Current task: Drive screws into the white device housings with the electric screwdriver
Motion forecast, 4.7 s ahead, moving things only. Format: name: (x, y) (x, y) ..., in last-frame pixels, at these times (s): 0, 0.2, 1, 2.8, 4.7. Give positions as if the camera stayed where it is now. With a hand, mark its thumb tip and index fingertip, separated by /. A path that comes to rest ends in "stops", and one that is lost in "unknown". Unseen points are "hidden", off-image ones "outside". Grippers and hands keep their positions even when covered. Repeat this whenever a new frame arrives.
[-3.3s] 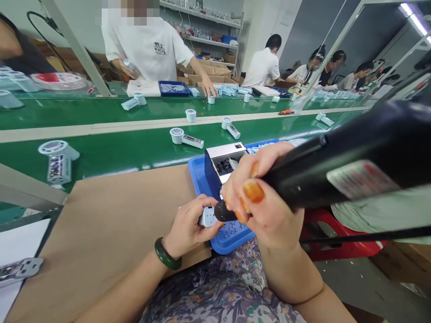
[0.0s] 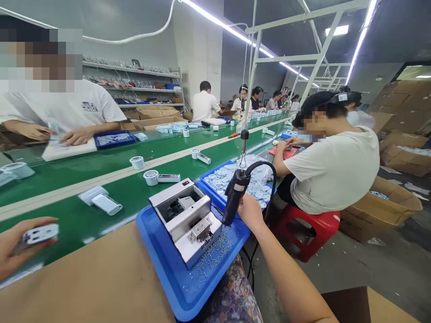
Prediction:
black electric screwdriver: (235, 195) (235, 195) (235, 195) (250, 206) (237, 206)
white device housing: hidden (100, 265) outside (137, 286) (139, 276)
light blue end cap: hidden (248, 220) (144, 280) (152, 276) (143, 273)
right hand: (236, 199)/(237, 198) (244, 220)/(241, 219) (153, 287)/(132, 286) (221, 206)/(230, 203) (205, 212)/(214, 211)

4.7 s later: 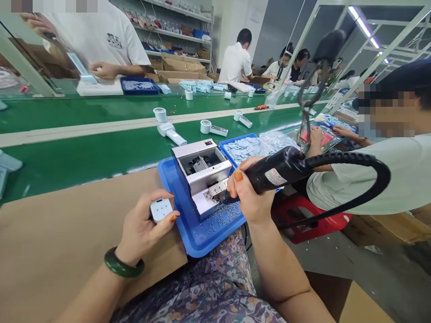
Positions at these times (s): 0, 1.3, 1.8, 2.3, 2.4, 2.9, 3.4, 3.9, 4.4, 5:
black electric screwdriver: (268, 175) (261, 171) (265, 173) (317, 179) (295, 172) (259, 172) (293, 179) (279, 182) (283, 174) (273, 174)
white device housing: (161, 211) (170, 217) (171, 220) (183, 220) (175, 221) (173, 220) (177, 221) (180, 221) (185, 219) (169, 218)
light blue end cap: (161, 210) (171, 216) (172, 219) (184, 219) (176, 220) (174, 219) (179, 220) (181, 219) (186, 217) (170, 216)
left hand: (175, 208)/(169, 199) (183, 214)/(179, 206) (184, 216)/(180, 207) (193, 219)/(189, 210) (191, 218)/(187, 210) (188, 217)/(184, 210) (192, 219)/(189, 210) (191, 220)/(195, 220) (200, 223)/(199, 218) (174, 222)/(185, 207)
right hand: (234, 171)/(240, 174) (228, 169)/(238, 173) (230, 167)/(240, 170) (266, 164)/(275, 167) (253, 163)/(264, 165) (224, 167)/(235, 171) (266, 161)/(272, 165) (248, 165)/(256, 172) (251, 166)/(256, 167) (239, 169)/(247, 170)

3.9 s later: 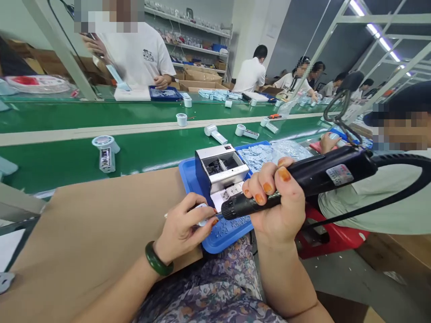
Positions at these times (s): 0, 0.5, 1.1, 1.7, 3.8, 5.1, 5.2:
black electric screwdriver: hidden (329, 169) (312, 175) (287, 169) (273, 173) (263, 166) (263, 166)
white device housing: (201, 215) (200, 216) (188, 212) (184, 209) hidden (199, 135) (199, 135)
white device housing: (106, 153) (106, 153) (106, 153) (106, 153) (106, 153) (151, 224) (171, 223)
light blue end cap: (202, 214) (206, 212) (194, 209) (189, 207) hidden hidden hidden
left hand: (210, 215)/(214, 216) (219, 219)/(217, 215) (197, 215)/(206, 202) (191, 212)/(200, 200) unknown
right hand: (276, 166)/(279, 174) (273, 169)/(276, 170) (261, 171)/(267, 173) (249, 168)/(254, 169) (264, 169)/(252, 165) unknown

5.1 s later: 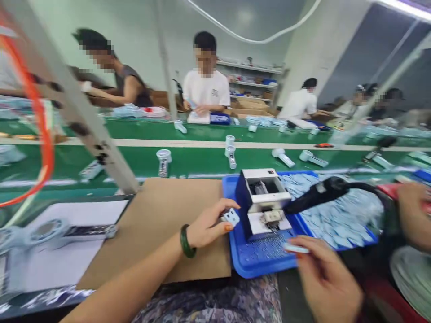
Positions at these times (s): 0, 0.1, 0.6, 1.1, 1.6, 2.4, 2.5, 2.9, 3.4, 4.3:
black electric screwdriver: (317, 195) (317, 195) (317, 195) (317, 195) (317, 195) (320, 192) (340, 202) (374, 215) (361, 214) (342, 210)
white device housing: (230, 217) (239, 222) (238, 220) (235, 220) (234, 223) (236, 221) (237, 220) (242, 217) (243, 223) (242, 221)
light blue end cap: hidden (257, 242) (237, 220) (242, 223) (234, 224) (227, 217) (228, 216) (231, 217) (236, 223) (234, 221)
left hand: (235, 225)/(241, 210) (234, 231)/(243, 217) (236, 235)/(247, 215) (232, 229)/(243, 212) (229, 231)/(241, 225) (229, 219)/(232, 210) (229, 220)/(232, 210) (238, 221)/(236, 211) (242, 230)/(241, 217) (241, 227)/(240, 216)

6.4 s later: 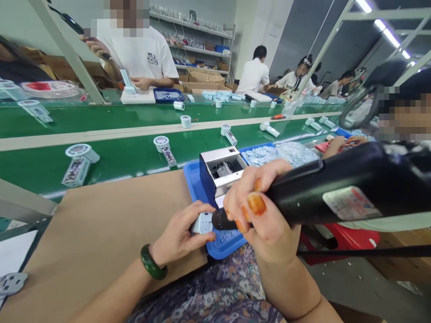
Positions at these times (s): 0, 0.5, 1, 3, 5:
black electric screwdriver: hidden (323, 187) (297, 179) (284, 161) (287, 217)
white device housing: (203, 223) (198, 219) (204, 209) (194, 227) (127, 172)
light blue end cap: (205, 223) (193, 216) (188, 214) (202, 229) hidden
left hand: (216, 238)/(216, 216) (204, 221)/(205, 206) (196, 217)/(196, 205) (215, 242)/(215, 219) (126, 171)/(128, 179)

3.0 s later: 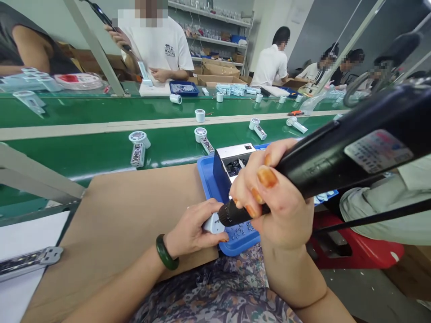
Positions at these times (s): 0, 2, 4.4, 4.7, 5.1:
black electric screwdriver: (330, 161) (311, 222) (316, 176) stops
white device housing: (213, 223) (145, 161) hidden (55, 221) (55, 221)
white device housing: (139, 148) (139, 148) hidden (174, 233) (183, 229)
light blue end cap: hidden hidden hidden (257, 239) (195, 214)
left hand: (229, 237)/(228, 214) (143, 160)/(145, 167) unknown
right hand: (242, 167)/(273, 172) (291, 213)/(297, 208) (288, 178)/(288, 175) (267, 240)/(261, 242) (211, 212)/(195, 207)

